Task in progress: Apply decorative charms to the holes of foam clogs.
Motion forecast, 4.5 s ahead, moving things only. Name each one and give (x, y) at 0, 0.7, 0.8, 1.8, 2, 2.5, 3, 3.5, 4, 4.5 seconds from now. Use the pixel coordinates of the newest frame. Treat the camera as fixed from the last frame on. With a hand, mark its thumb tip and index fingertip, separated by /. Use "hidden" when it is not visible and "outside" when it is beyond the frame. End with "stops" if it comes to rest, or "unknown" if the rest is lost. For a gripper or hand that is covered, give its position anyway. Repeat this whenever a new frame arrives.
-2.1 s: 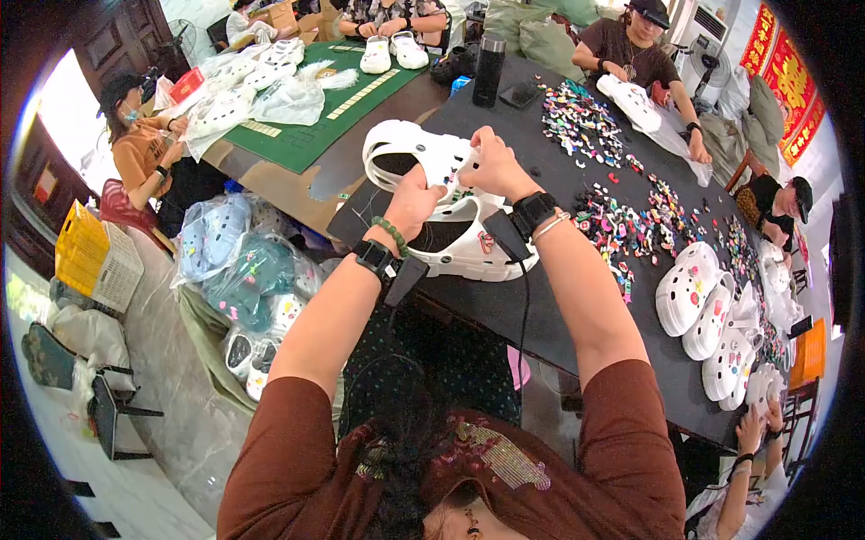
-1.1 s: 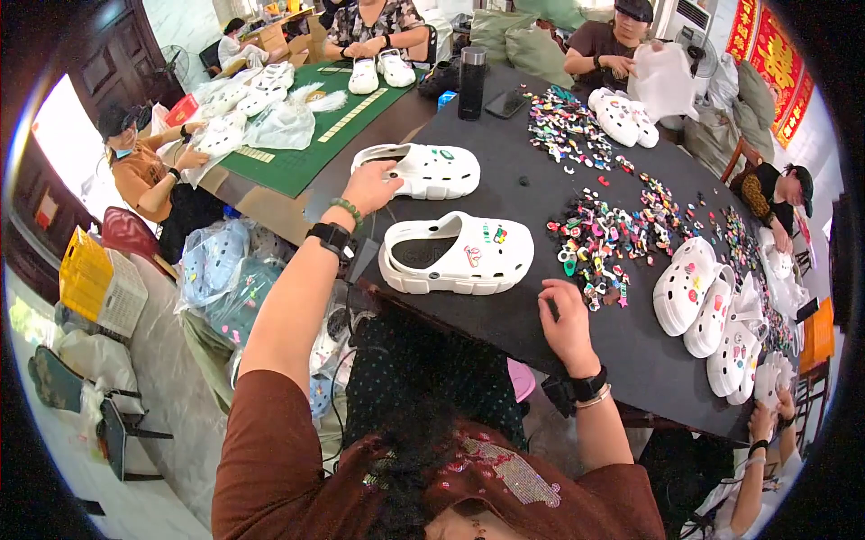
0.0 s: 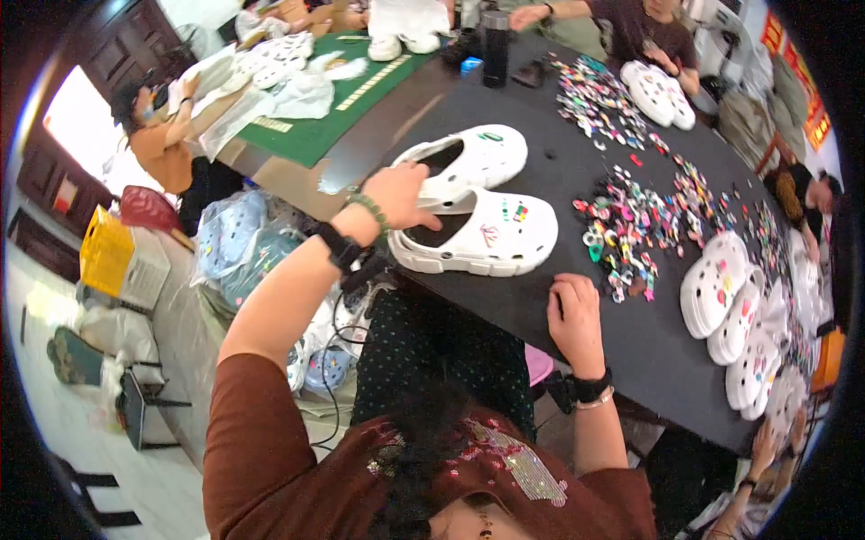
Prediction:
white clog with green charm: (466, 159) (444, 95) (436, 81) (419, 77) stops
white clog with cube charm: (476, 234) (399, 129) (392, 113) (364, 84) stops
white clog with strawberry charm: (712, 282) (712, 282) (712, 282) (712, 282) (712, 282) (662, 202) (547, 179) (482, 252) (504, 252) (495, 244)
white clog with pink star charm: (735, 316) (735, 316) (735, 316) (735, 316) (735, 316) (688, 251) (613, 117) (527, 182) (514, 184) (514, 184)
left hand: (437, 219)/(418, 189) (378, 120)/(364, 112) (375, 103)/(360, 94) (454, 229)/(442, 201) (452, 228)/(441, 202) (452, 226)/(441, 201) (438, 214)/(428, 192) (406, 234)/(380, 198) (486, 261)/(464, 206) (473, 248)/(447, 239)
right hand: (556, 296)/(558, 291) (554, 299)/(557, 292) (555, 299)/(558, 292) (618, 272)/(624, 259) (690, 206)/(708, 194) (680, 210)/(697, 202) (594, 183)/(595, 152) (495, 218)/(484, 211) (556, 310)/(581, 265) (554, 282)/(571, 237)

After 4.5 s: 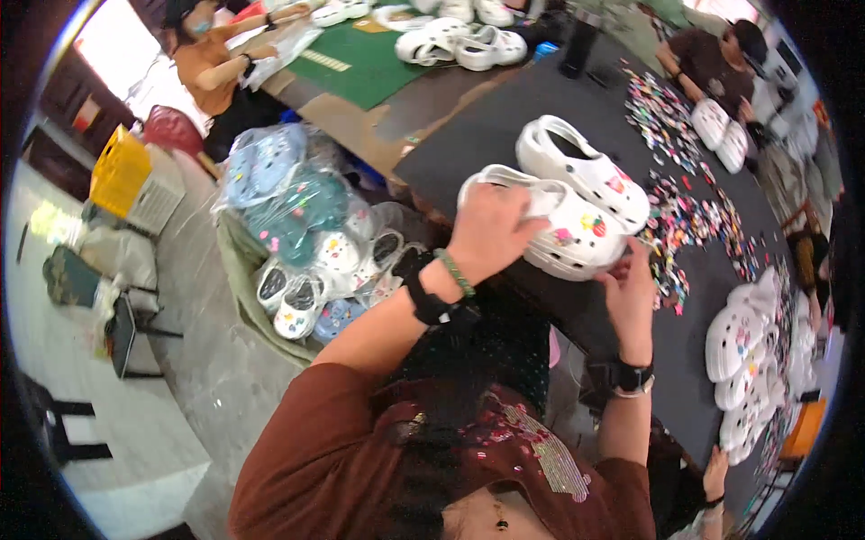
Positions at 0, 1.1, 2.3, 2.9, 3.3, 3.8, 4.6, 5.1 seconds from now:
round red and black charm: hidden hidden hidden hidden (651, 234) (627, 240) (574, 239) (572, 240)
left hand: (546, 226)/(523, 211) (575, 222)/(548, 208) (567, 195)/(535, 199) (569, 195)/(538, 199) (572, 197)/(539, 202) (572, 199)/(542, 205) stops
right hand: (602, 276)/(627, 239) (586, 285)/(619, 251) (637, 241)/(640, 237) (639, 249)/(644, 241) (649, 238)/(651, 237) (626, 244)/(624, 237) (574, 243)/(583, 241) (587, 219)/(594, 198)

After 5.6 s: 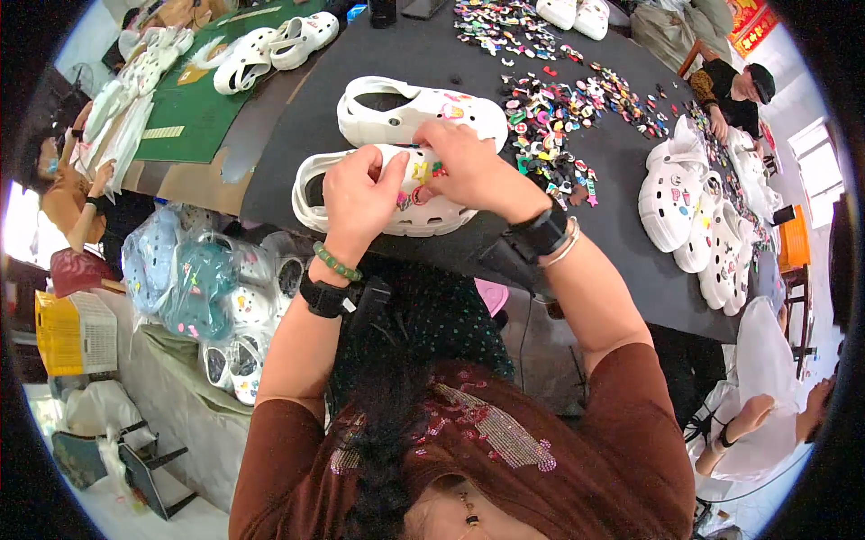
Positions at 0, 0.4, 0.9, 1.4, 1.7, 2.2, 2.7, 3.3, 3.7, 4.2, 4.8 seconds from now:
white clog with strawberry charm: (395, 192) (395, 191) (392, 190) (394, 187) (309, 164) (295, 159) stops
round red and black charm: (419, 196) (422, 194) (420, 193) (302, 170) stops
round red and white charm: hidden hidden hidden hidden hidden hidden hidden hidden (522, 108) (516, 107) (459, 170)
left hand: (406, 158)/(380, 179) (411, 153)/(384, 172) (414, 152)/(385, 173) (397, 147)/(369, 162) (302, 130)/(279, 132) (440, 94)/(405, 113) (428, 140)/(410, 149) (426, 138)/(405, 146) (429, 140)/(405, 151) (431, 138)/(411, 147) (435, 137)/(413, 147)
right hand: (427, 188)/(426, 142) (429, 195)/(427, 146) (425, 193)/(429, 142) (478, 205)/(480, 154) (480, 212)/(482, 173) (470, 245)/(466, 215) (523, 230)/(524, 209) (540, 141)/(543, 133) (524, 130)/(521, 115) (524, 109)/(525, 107) (466, 171)/(473, 166)

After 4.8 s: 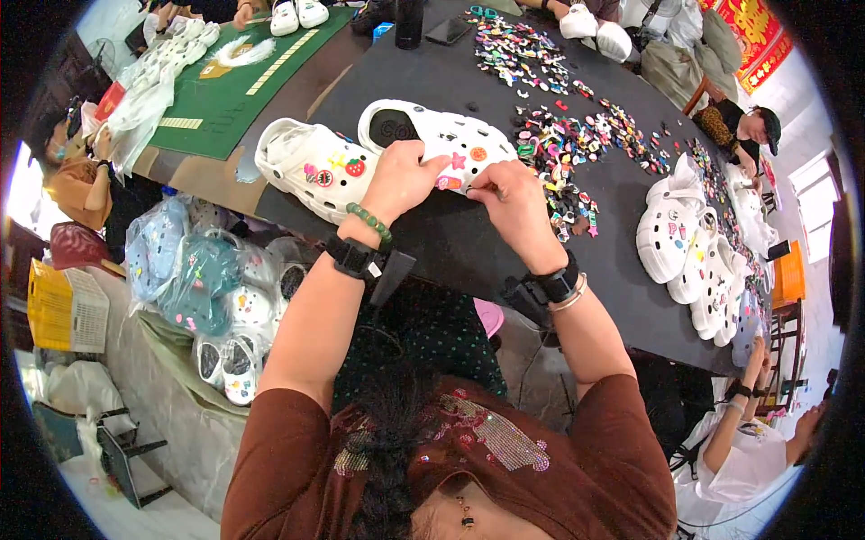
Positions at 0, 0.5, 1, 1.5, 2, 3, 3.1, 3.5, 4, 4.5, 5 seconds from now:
white clog with strawberry charm: (315, 167) (315, 167) (315, 167) (315, 167) (343, 177) (298, 90) (303, 74) (287, 74) stops
white clog with pink star charm: (442, 146) (441, 145) (439, 146) (445, 144) (367, 115) (327, 46) (328, 29) (305, 30) stops
round red and white charm: (469, 192) (471, 191) (472, 185) (479, 154) (479, 154) hidden hidden hidden hidden hidden hidden
left hand: (449, 159)/(427, 167) (451, 162)/(426, 171) (450, 157)/(428, 166) (450, 141)/(425, 134) (348, 123)/(330, 116) (299, 46)/(282, 47) (295, 28)/(278, 30) (343, 100)/(333, 81) (403, 192)/(387, 168) (391, 189)/(373, 168) (393, 189)/(375, 167)
right hand: (475, 193)/(483, 189) (482, 186)/(490, 147) (478, 180)/(495, 128) (496, 226)/(515, 190) (498, 231)/(502, 213) (500, 234)/(505, 218) (501, 234)/(505, 218) (497, 232)/(501, 217) (493, 235)/(497, 220) (678, 204)/(695, 200) (669, 218)/(699, 213)

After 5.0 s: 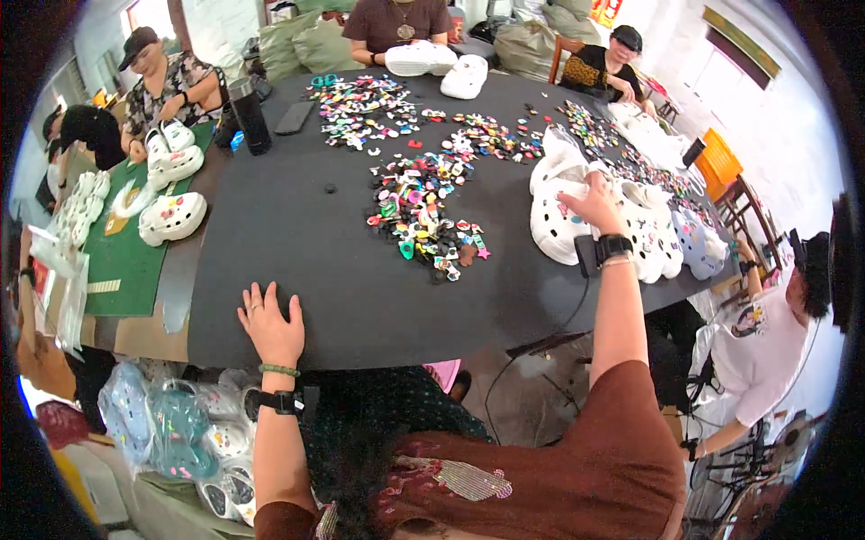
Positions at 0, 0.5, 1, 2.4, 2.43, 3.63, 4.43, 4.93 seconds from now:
white clog with blue and pink charms: (558, 209) (525, 212) (308, 333) (300, 318) (300, 317) (300, 326) (301, 318) (306, 310)
white clog with yellow and red charms: (603, 223) (570, 173) (282, 247) (285, 254) (285, 254) (285, 254) (285, 254) (294, 246)
black and white charm: hidden hidden hidden (304, 316) (304, 316) (306, 311) (355, 293) hidden
left hand: (290, 300)/(268, 285) (296, 301)/(272, 287) (202, 350)/(177, 333) (295, 294)/(277, 301) (297, 293)/(276, 302) (299, 292)/(284, 308) (295, 282)/(277, 304) (281, 248)/(256, 249)
right hand: (559, 197)/(589, 173) (542, 203)/(555, 178) (331, 313)/(306, 294) (369, 293)/(363, 256) (366, 297)/(362, 260) (310, 316)/(321, 306) (364, 289)/(358, 309) (407, 244)/(415, 250)

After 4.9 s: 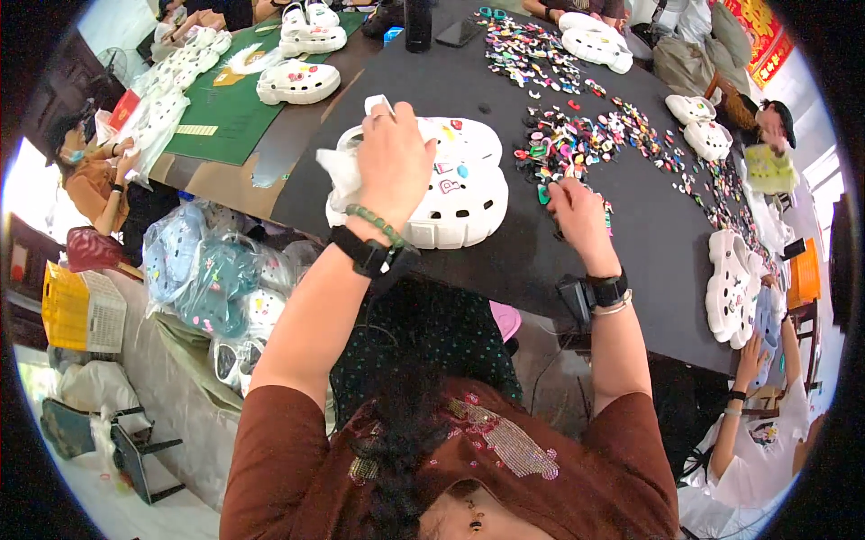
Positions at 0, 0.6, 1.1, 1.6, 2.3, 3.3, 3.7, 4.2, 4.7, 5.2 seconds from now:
white clog with blue and pink charms: (430, 205) (426, 209) (429, 217) (429, 217) (429, 217) (429, 217) (422, 216) (421, 218) (422, 223) (319, 113)
white clog with yellow and red charms: (443, 140) (447, 136) (452, 137) (447, 142) (438, 142) (448, 146) (448, 146) (449, 148) (439, 152) (321, 45)
pink and white charm: (456, 124) (456, 124) (456, 124) (454, 120) (451, 96) hidden hidden hidden hidden hidden
left hand: (431, 137)/(404, 126) (439, 146)/(420, 145) (446, 173)/(433, 170) (448, 178)/(434, 174) (443, 161)/(426, 167) (403, 161)/(423, 143) (373, 213)/(415, 139) (386, 226)/(420, 165) (405, 217)/(396, 187) (301, 89)/(276, 86)
right hand: (549, 188)/(551, 198) (487, 230)/(510, 211) (512, 165)/(529, 149) (458, 139)/(453, 114) (452, 98)/(451, 101) (554, 204)/(558, 192) (513, 250)/(513, 240) stops

